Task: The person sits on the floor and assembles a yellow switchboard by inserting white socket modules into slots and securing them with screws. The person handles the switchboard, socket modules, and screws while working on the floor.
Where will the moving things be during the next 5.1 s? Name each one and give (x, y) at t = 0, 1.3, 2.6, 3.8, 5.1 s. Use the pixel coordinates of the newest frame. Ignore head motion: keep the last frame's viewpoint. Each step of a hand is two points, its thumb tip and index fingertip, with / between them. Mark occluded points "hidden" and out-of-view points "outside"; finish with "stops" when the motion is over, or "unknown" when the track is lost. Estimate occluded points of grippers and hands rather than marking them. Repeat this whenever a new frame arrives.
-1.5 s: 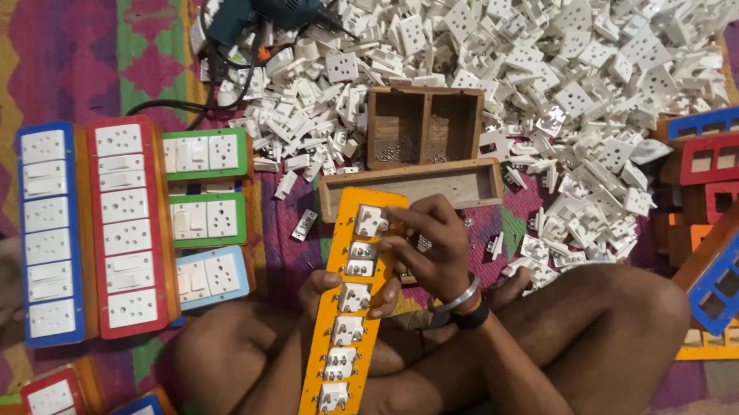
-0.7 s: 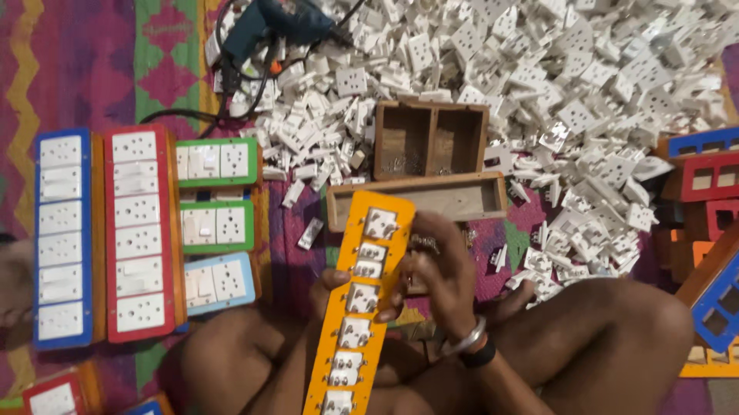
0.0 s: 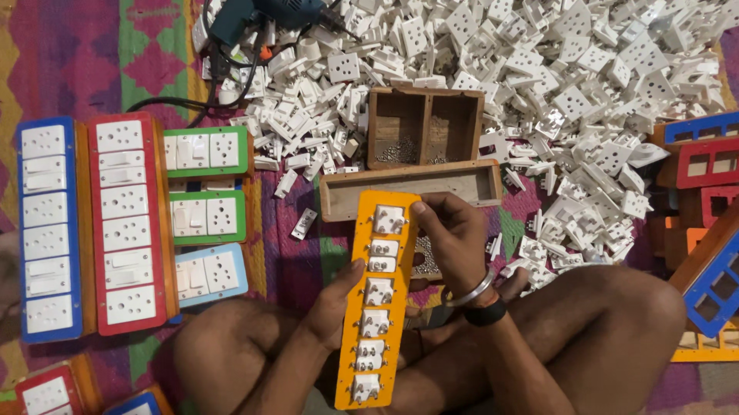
yellow switchboard with white modules: (378, 300) (365, 288) stops
left hand: (357, 258)/(401, 260) (345, 250)/(384, 246) (343, 244)/(374, 240) (345, 247)/(372, 238) (348, 250)/(372, 244)
right hand: (420, 207)/(415, 206) (402, 236)/(394, 231) (396, 232)/(389, 227) (399, 229)/(385, 233) (395, 231)/(377, 234)

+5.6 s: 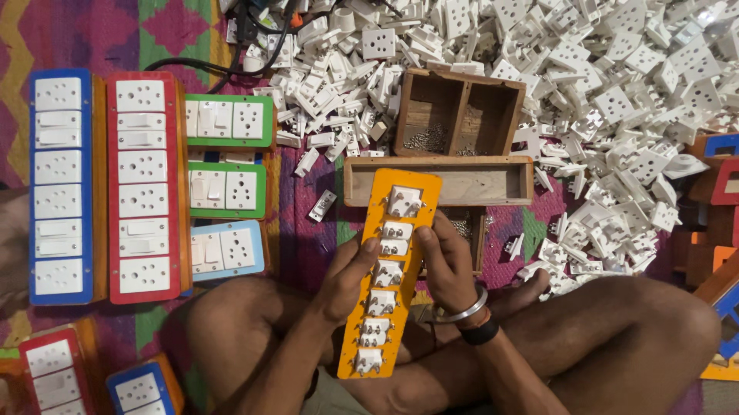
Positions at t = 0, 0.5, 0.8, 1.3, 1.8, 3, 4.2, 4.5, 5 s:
yellow switchboard with white modules: (388, 277) (389, 277) (388, 277) (387, 278) (387, 279) (385, 280) (381, 278) (366, 270) (370, 274)
left hand: (374, 239)/(403, 235) (372, 238)/(401, 232) (377, 242)/(400, 229) (374, 241)/(395, 231) (373, 240)/(396, 236) (372, 242)/(393, 231) (357, 229)/(394, 234) (334, 224)/(376, 226) (344, 226)/(384, 229)
right hand: (424, 229)/(406, 217) (424, 230)/(406, 231) (425, 227)/(407, 233) (423, 222)/(407, 232) (420, 221)/(404, 231) (418, 225)/(402, 230) (423, 221)/(408, 231) (412, 263)/(405, 250) (408, 257)/(409, 243)

